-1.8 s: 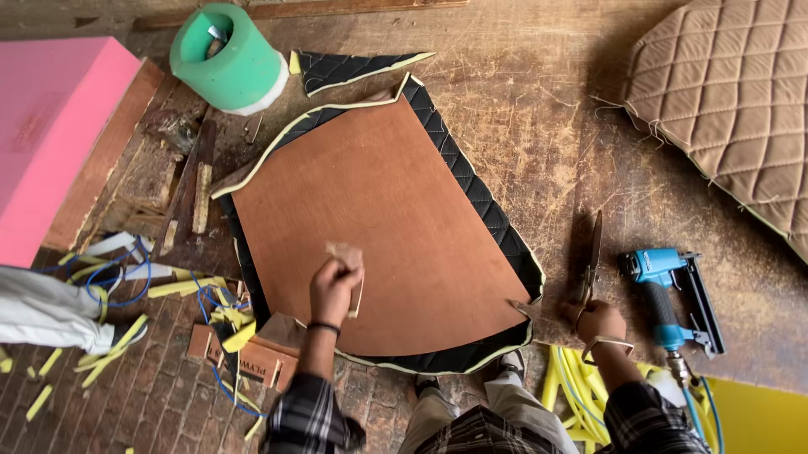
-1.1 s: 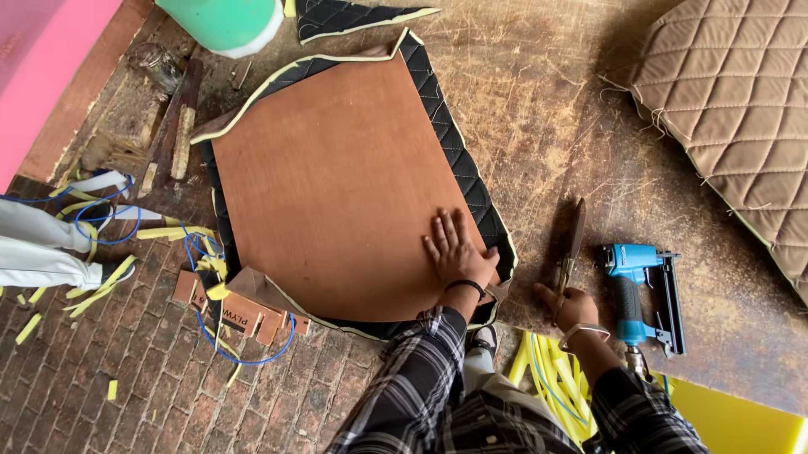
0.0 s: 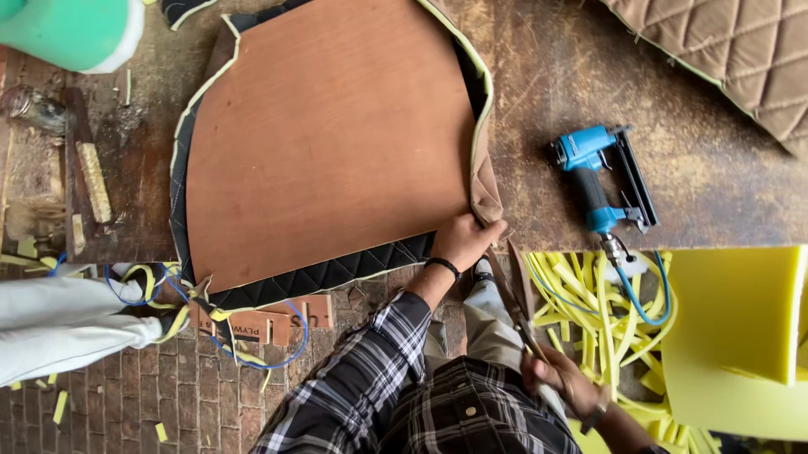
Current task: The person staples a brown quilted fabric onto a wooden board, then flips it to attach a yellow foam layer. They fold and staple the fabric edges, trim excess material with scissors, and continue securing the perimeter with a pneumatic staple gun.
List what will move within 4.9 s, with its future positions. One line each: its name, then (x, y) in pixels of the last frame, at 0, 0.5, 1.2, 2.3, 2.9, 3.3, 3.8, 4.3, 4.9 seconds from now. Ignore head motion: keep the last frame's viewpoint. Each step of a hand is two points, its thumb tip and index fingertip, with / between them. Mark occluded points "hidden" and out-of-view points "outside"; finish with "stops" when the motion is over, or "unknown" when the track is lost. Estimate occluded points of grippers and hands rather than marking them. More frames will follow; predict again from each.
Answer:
wooden board with quilted fabric cover: (331, 141) (334, 142) (327, 142) (345, 140) (320, 127) (328, 124) (326, 124) (327, 116) (315, 128)
large brass-handled scissors: (523, 325) (498, 285) (491, 287) (520, 220) (541, 283) (551, 271) (528, 270) (536, 279) (496, 296)
left hand: (498, 216)/(481, 234) (485, 229)/(487, 242) (452, 283)/(453, 298) (398, 281)/(419, 247) (440, 249)/(445, 220) (464, 246)/(463, 236) (462, 239)/(462, 231) (468, 233)/(469, 224) (467, 229)/(468, 222)
right hand: (537, 361)/(524, 366) (508, 324)/(499, 340) (543, 301)/(537, 332) (527, 269)/(533, 282) (564, 322)/(581, 280) (565, 304)/(583, 268) (544, 301)/(564, 269) (561, 308)/(571, 289) (486, 333)/(522, 323)

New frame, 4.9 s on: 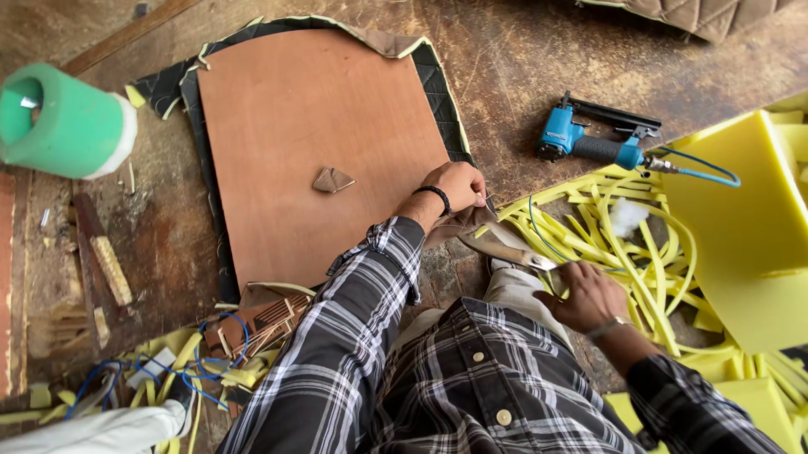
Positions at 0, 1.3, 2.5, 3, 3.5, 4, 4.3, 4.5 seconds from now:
wooden board with quilted fabric cover: (322, 154) (336, 170) (297, 206) (295, 209) (294, 212) (324, 221) stops
large brass-handled scissors: (528, 257) (598, 200) (481, 195) (500, 206) (469, 205) (504, 177) (508, 115) (463, 127)
small brown fabric scrap: (467, 219) hidden (596, 209) (596, 209) hidden hidden hidden hidden
small brown fabric scrap: hidden hidden hidden hidden (425, 230) (437, 236) (415, 228) (353, 222)
left hand: (481, 201)/(479, 196) (477, 201)/(484, 171) (442, 169)/(446, 179) (435, 197)/(437, 206) (426, 231)/(428, 241) (434, 240)/(438, 246) (411, 231)/(411, 231) (362, 225)/(355, 224)
right hand: (532, 293)/(561, 275) (589, 255)/(602, 263) (483, 243)/(480, 260) (518, 251)/(533, 267) (502, 223)/(509, 247) (529, 203)/(546, 217) (513, 149)/(530, 164) (481, 152)/(494, 166)

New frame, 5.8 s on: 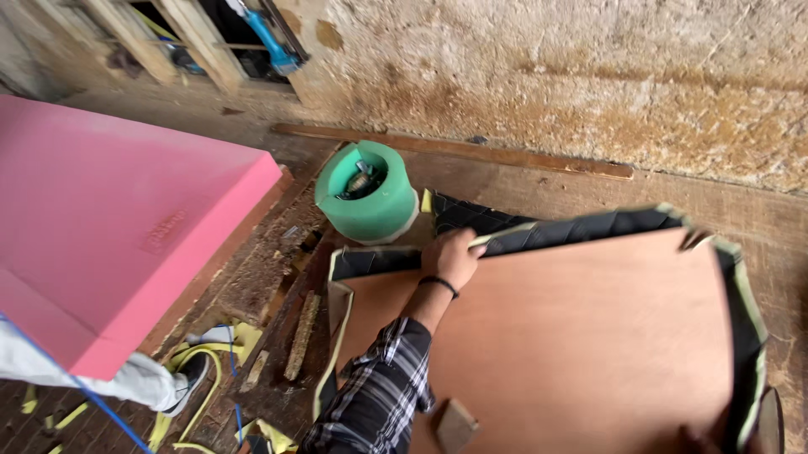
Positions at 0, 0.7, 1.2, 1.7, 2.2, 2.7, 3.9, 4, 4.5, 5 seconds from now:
wooden board with quilted fabric cover: (537, 359) (525, 428) outside outside (658, 439) (643, 419) (602, 452) (607, 452) (557, 371) (572, 310)
left hand: (482, 248)/(471, 245) (593, 424)/(528, 391) outside outside outside outside outside outside (735, 392)/(684, 285) (625, 289)/(589, 194)
right hand: (679, 399)/(714, 400) outside outside outside outside outside outside outside outside outside

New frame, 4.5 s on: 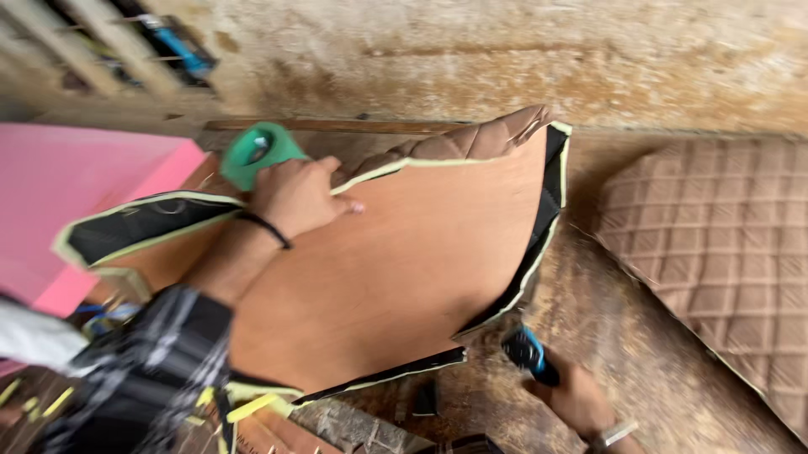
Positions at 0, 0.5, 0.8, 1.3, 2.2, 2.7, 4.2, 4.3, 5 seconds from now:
wooden board with quilted fabric cover: (366, 265) (353, 229) (312, 240) (239, 262) (206, 269) (221, 262) (212, 267) (222, 265) (246, 255)
blue pneumatic staple gun: (533, 356) (512, 385) (495, 381) stops
left hand: (365, 213)/(342, 165) (329, 177)/(309, 129) (159, 255)/(182, 208) (184, 288)/(209, 265) (102, 304)/(116, 246) (151, 294)/(138, 245) (144, 302)/(112, 261) (157, 300)/(136, 264) (169, 276)/(194, 251)
right hand: (524, 384)/(532, 360) (502, 409)/(507, 373) (397, 350)/(399, 327) (165, 322)/(167, 275) (191, 295)/(197, 287) (173, 303)/(188, 294) (174, 280)/(187, 316) (180, 291)/(197, 325) (185, 295)/(204, 317)

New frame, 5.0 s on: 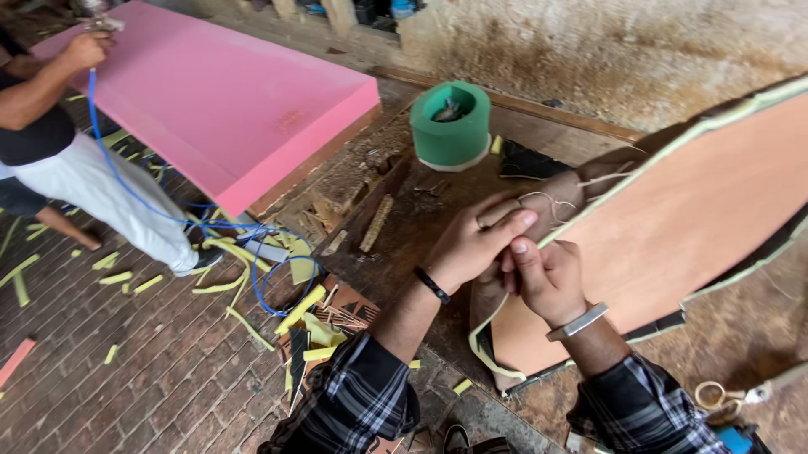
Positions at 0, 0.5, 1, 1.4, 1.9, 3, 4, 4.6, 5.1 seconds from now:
wooden board with quilted fabric cover: (650, 233) (683, 249) (709, 280) (708, 259) (689, 233) (555, 280) (643, 282) (643, 254) (689, 239)
blue pneumatic staple gun: (739, 440) outside outside (663, 377) (621, 309) outside outside stops
left hand: (530, 219)/(538, 201) (558, 251)/(559, 198) (555, 271)/(555, 215) (552, 264)/(549, 210) (543, 253)/(551, 197) (426, 319)/(420, 305) (666, 237)/(683, 166) (794, 171)/(719, 152) outside
right hand: (520, 243)/(511, 271) (670, 442)/(719, 432) outside (621, 415)/(626, 374) (586, 344)/(597, 307) (704, 381)/(650, 380) (749, 207)/(750, 168) outside outside

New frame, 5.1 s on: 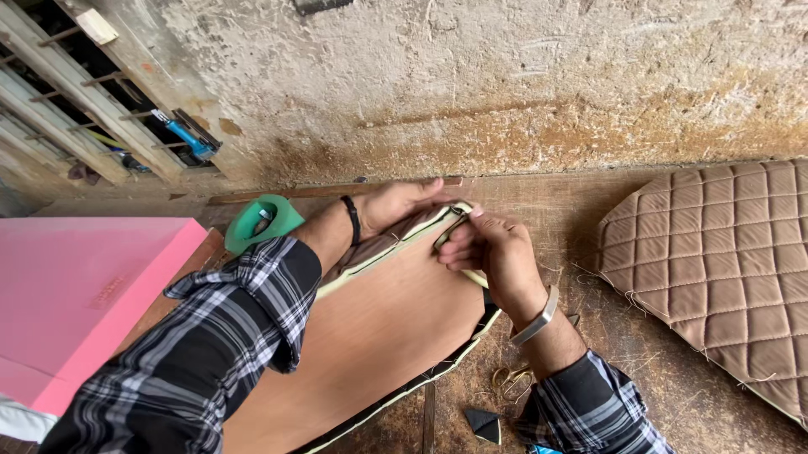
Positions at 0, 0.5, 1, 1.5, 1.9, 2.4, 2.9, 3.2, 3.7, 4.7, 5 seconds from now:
wooden board with quilted fabric cover: (353, 334) (355, 323) (350, 319) (354, 285) (351, 297) (356, 306) (354, 333) (348, 343) (350, 341) (339, 338) (345, 334)
blue pneumatic staple gun: (543, 449) (543, 449) (543, 449) (543, 449) (555, 437) (569, 423) (558, 357) (524, 263) (521, 265) (537, 300) (607, 391)
left hand: (451, 183)/(470, 221) (459, 196)/(488, 198) (465, 191)/(490, 200) (464, 178)/(469, 200) (469, 203)/(475, 208) (471, 201)/(463, 176) (467, 221)/(464, 182) (468, 226)/(465, 197) (464, 233)/(461, 194) (471, 250)/(477, 197) (456, 236)/(460, 179)
right hand: (480, 208)/(459, 231) (479, 209)/(464, 227) (479, 192)/(454, 218) (469, 196)/(452, 219) (467, 209)/(452, 232) (543, 443)/(572, 423) (543, 387)/(554, 368) (508, 287)/(510, 259) (505, 289)/(508, 264) (548, 296)/(517, 272) (597, 378)/(571, 350)

